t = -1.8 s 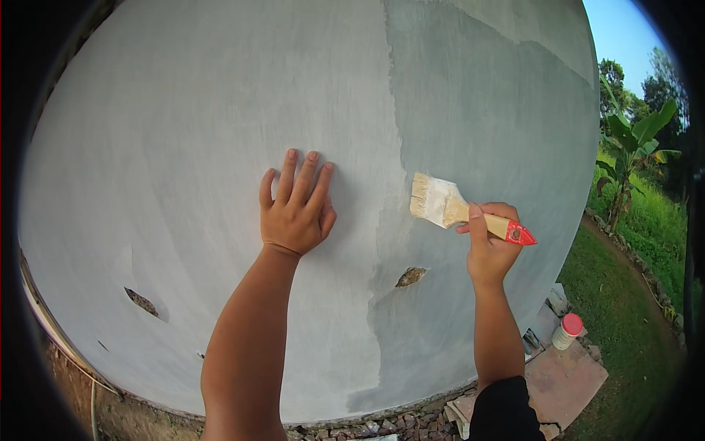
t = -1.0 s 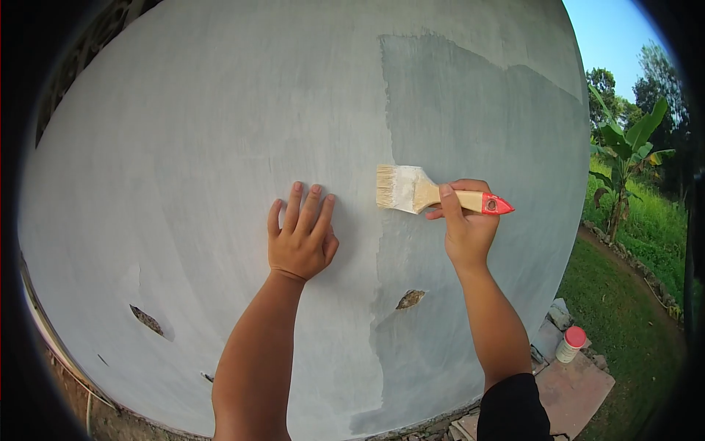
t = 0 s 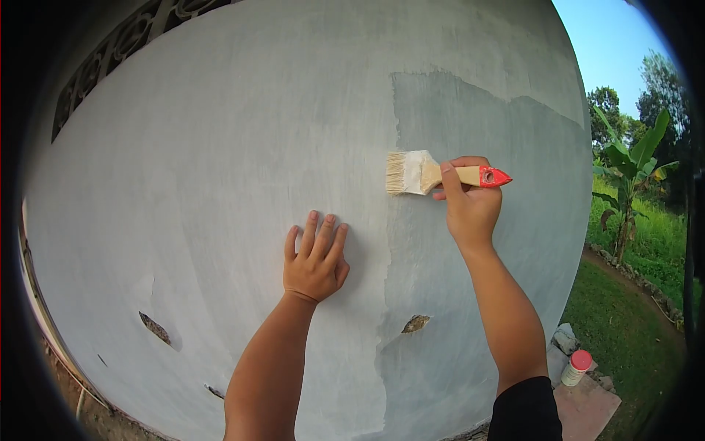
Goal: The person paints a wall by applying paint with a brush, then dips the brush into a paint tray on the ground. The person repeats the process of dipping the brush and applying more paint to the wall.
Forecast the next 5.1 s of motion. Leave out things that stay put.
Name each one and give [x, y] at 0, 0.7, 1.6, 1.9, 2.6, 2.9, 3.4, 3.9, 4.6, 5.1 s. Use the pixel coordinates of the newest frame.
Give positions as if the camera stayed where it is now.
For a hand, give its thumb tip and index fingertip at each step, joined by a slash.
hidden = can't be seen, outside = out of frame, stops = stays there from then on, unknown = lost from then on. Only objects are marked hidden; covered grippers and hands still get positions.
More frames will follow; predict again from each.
wooden paintbrush with red-tipped handle: [437, 174] [450, 137] [417, 171] [436, 168] [431, 88] [428, 92] [443, 69] [445, 58] [415, 73] [431, 102]
right hand: [452, 162]/[454, 165] [453, 127]/[457, 128] [425, 192]/[425, 189] [442, 174]/[442, 169] [441, 72]/[443, 78] [437, 78]/[439, 82] [442, 56]/[442, 60] [436, 55]/[440, 58] [413, 99]/[413, 97] [431, 90]/[436, 88]

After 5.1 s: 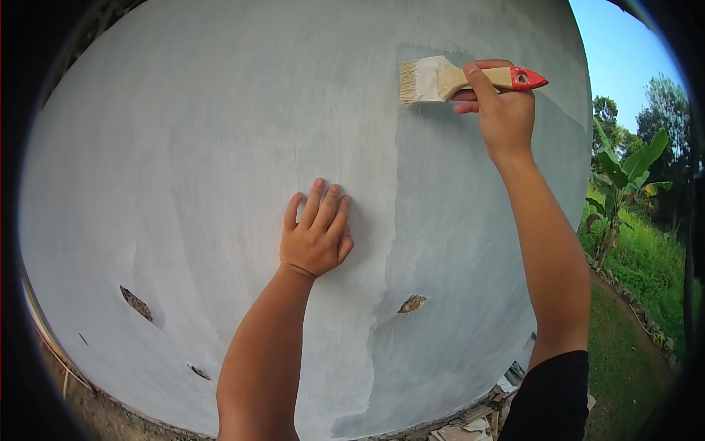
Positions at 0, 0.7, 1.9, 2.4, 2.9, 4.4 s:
wooden paintbrush with red-tipped handle: [462, 79] [463, 88] [459, 103] [459, 116] [454, 132] [451, 178]
right hand: [465, 68]/[467, 67] [471, 76]/[469, 79] [464, 93]/[465, 93] [465, 104]/[466, 106] [463, 118]/[463, 122] [458, 168]/[462, 169]

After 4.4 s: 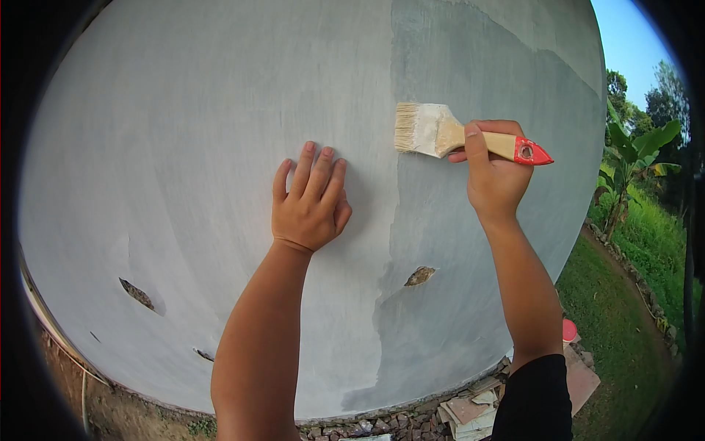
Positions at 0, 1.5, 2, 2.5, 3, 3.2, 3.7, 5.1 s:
wooden paintbrush with red-tipped handle: [462, 136] [456, 183] [462, 207] [458, 206] [419, 305] [447, 153] [417, 275] [467, 40]
right hand: [470, 125]/[474, 126] [470, 175]/[474, 175] [462, 203]/[473, 200] [464, 196]/[470, 194] [424, 305]/[428, 305] [450, 180]/[445, 169] [428, 278]/[428, 274] [478, 26]/[477, 28]

